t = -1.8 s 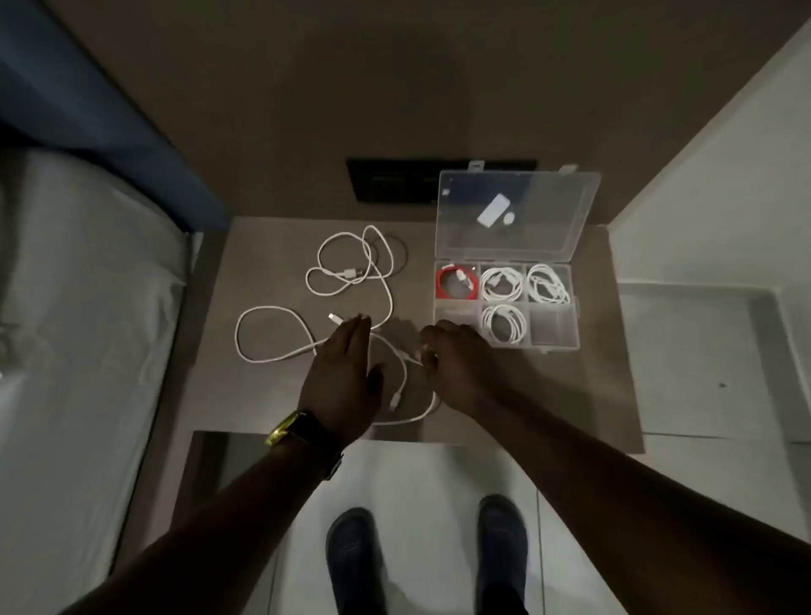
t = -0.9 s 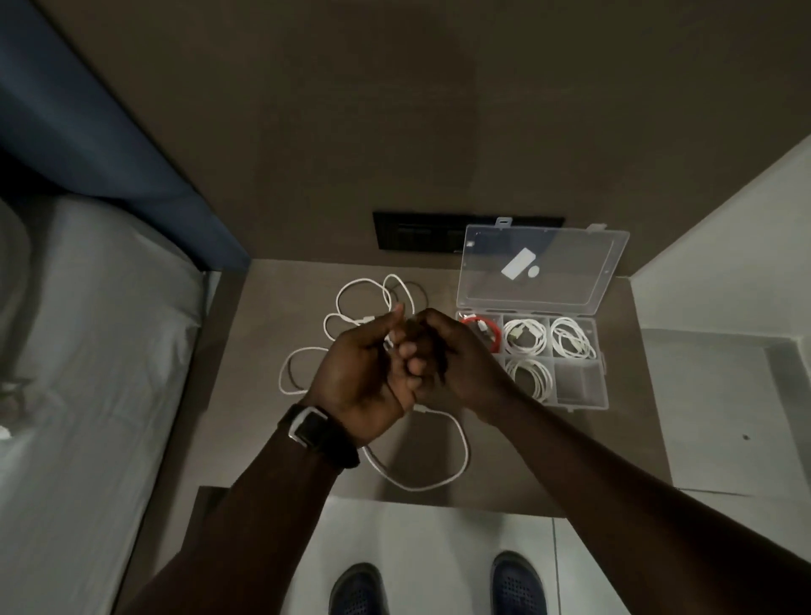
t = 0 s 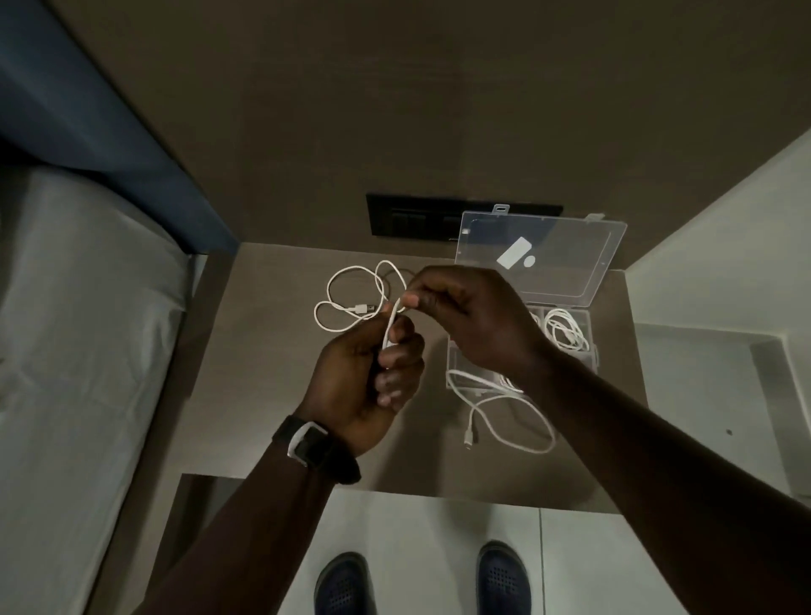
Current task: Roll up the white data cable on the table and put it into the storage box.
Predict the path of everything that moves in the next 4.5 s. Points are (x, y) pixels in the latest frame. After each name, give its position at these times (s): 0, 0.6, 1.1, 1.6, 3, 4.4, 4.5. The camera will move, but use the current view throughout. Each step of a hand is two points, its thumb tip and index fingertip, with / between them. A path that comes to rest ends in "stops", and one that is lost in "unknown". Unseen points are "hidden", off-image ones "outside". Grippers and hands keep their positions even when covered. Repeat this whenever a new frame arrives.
white data cable: (475, 387) (425, 379) (461, 353) (446, 382) (458, 341) (451, 376) (462, 365)
left hand: (392, 307)/(395, 338) (401, 299)/(413, 323) (451, 385)/(421, 392) (434, 341)/(420, 367) (460, 313)/(475, 350) (433, 320)/(468, 333) (453, 322)/(489, 333)
right hand: (407, 292)/(405, 302) (415, 390)/(416, 408) (470, 358)/(470, 370) (441, 338)/(415, 326) (491, 284)/(498, 312) (478, 397)/(477, 407) (483, 377)/(491, 377)

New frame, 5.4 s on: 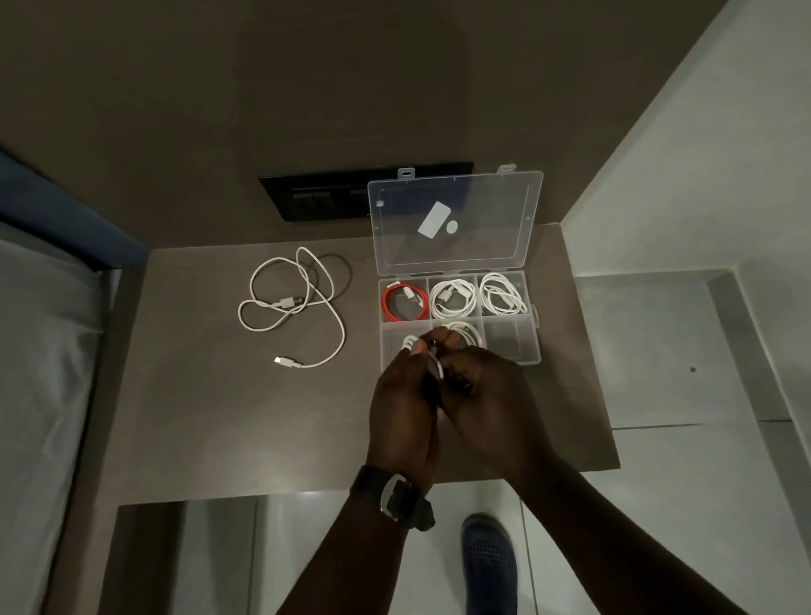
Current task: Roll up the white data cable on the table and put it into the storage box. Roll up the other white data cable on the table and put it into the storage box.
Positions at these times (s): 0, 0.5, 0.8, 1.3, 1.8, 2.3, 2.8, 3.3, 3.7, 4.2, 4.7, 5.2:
white data cable: (424, 355) (515, 330) (527, 334) (511, 339) (512, 345) (514, 346) (509, 344) (502, 343) stops
white data cable: (295, 303) (295, 303) (295, 303) (295, 303) (295, 303) (295, 303) (295, 303) (295, 303) (296, 299) (299, 298) (308, 333) (341, 406)
left hand: (427, 350)/(454, 335) (533, 363)/(535, 368) (500, 359)/(503, 330) (484, 341)/(500, 305) (487, 331)/(496, 324) (498, 327)/(502, 326) (516, 357)/(508, 342) (320, 365)/(327, 343) (312, 378)/(307, 366) (307, 368)/(309, 359) (300, 346)/(308, 345) (266, 274)/(282, 274)
right hand: (430, 379)/(424, 380) (534, 355)/(525, 352) (542, 333)/(545, 343) (519, 334)/(521, 329) (526, 366)/(522, 336) (519, 357)/(519, 332) (524, 359)/(522, 333) (382, 339)/(379, 342) (335, 347)/(315, 341) (339, 356)/(320, 350) (340, 336)/(336, 347) (328, 351)/(349, 353)

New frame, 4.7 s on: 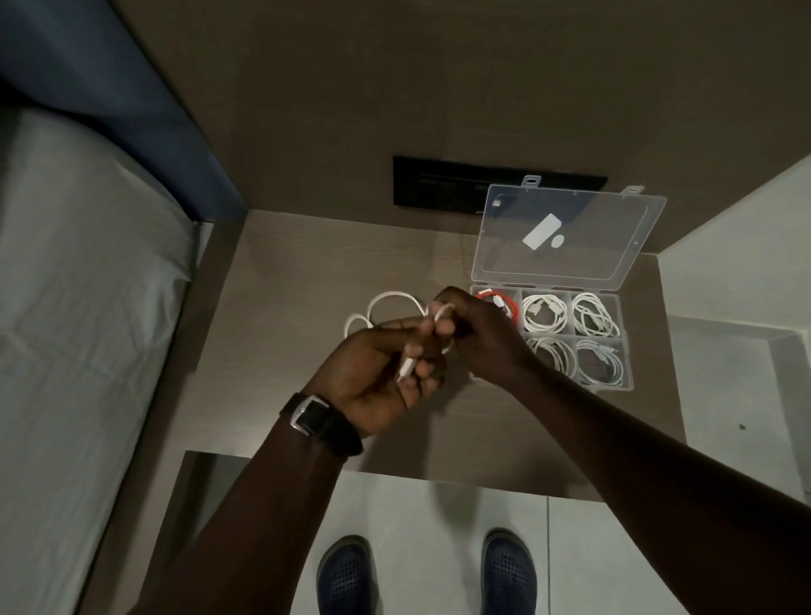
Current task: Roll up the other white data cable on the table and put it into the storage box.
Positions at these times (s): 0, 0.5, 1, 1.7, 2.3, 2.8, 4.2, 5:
white data cable: (405, 317) (437, 396) (461, 334) (445, 330) (482, 363) (437, 352) (506, 332) (513, 351)
left hand: (435, 328)/(450, 328) (455, 251)/(481, 253) (445, 307)/(462, 305) (424, 285)/(447, 263) (481, 325)/(515, 330) (391, 265)/(389, 241) (509, 309)/(537, 345) (520, 330)/(527, 377)
right hand: (447, 326)/(442, 336) (447, 339)/(450, 344) (480, 327)/(471, 334) (459, 375)/(474, 406) (508, 302)/(507, 319) (508, 383)/(497, 412) (525, 291)/(511, 293) (537, 320)/(544, 320)

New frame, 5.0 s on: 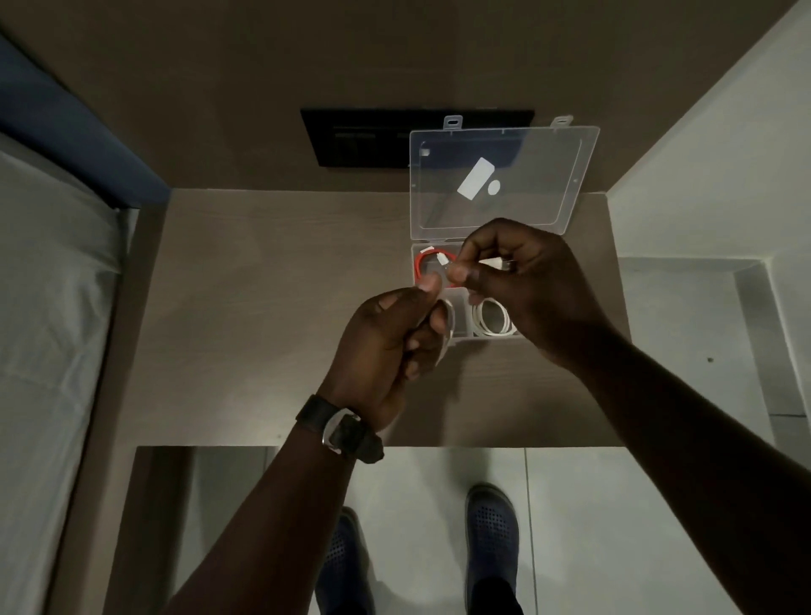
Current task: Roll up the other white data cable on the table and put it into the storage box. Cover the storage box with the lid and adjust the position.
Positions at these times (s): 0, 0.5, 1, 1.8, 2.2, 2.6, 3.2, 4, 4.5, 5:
white data cable: (445, 307) (431, 308) (464, 351) (451, 311) (447, 308) (448, 309) (451, 310) (479, 307) stops
clear plastic storage box with hinged lid: (494, 262) (494, 262) (494, 262) (494, 262) (494, 262) (494, 262) (494, 262) (494, 262) (502, 285) (498, 290)
left hand: (431, 281)/(443, 330) (412, 269)/(436, 295) (446, 333)/(448, 353) (425, 306)/(427, 295) (421, 318)/(424, 296) (427, 309)/(426, 290) (434, 318)/(433, 302) (411, 209)/(407, 185) (423, 259)/(427, 251) (457, 343)/(429, 296)
right hand: (452, 269)/(460, 269) (440, 298)/(422, 284) (479, 332)/(476, 321) (456, 297)/(447, 294) (460, 325)/(457, 289) (457, 326)/(462, 294) (464, 324)/(463, 325) (604, 179)/(602, 173) (617, 266)/(615, 258) (556, 339)/(574, 309)

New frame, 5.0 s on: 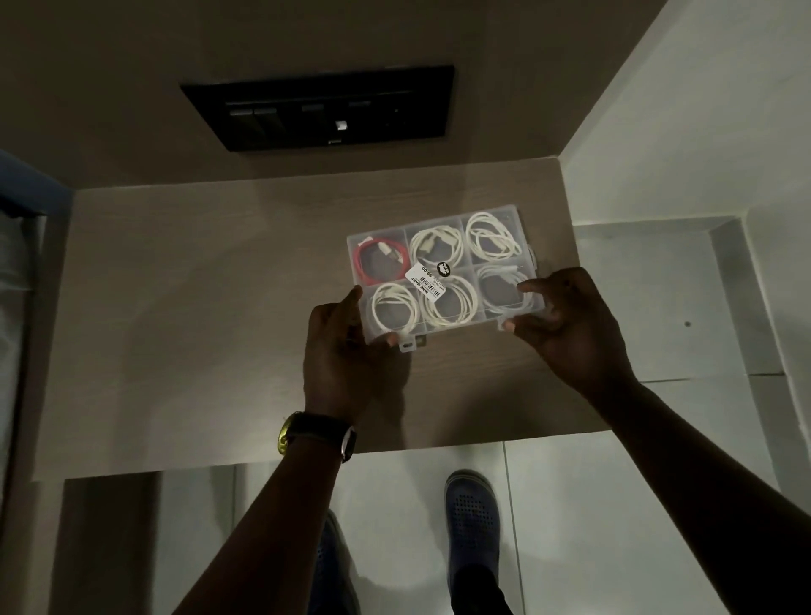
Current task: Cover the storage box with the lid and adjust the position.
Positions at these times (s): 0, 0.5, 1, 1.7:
white data cable: (506, 290) (506, 290) (506, 290) (486, 226)
white data cable: (394, 308) (394, 308) (394, 308) (382, 226)
clear plastic storage box with hinged lid: (444, 274) (445, 272) (442, 267) (429, 209)
left hand: (395, 337)/(360, 288) (411, 335)/(385, 294) (406, 333)/(386, 290) (346, 245)/(338, 224)
right hand: (504, 324)/(523, 289) (508, 320)/(523, 291) (515, 313)/(523, 287) (514, 237)/(516, 220)

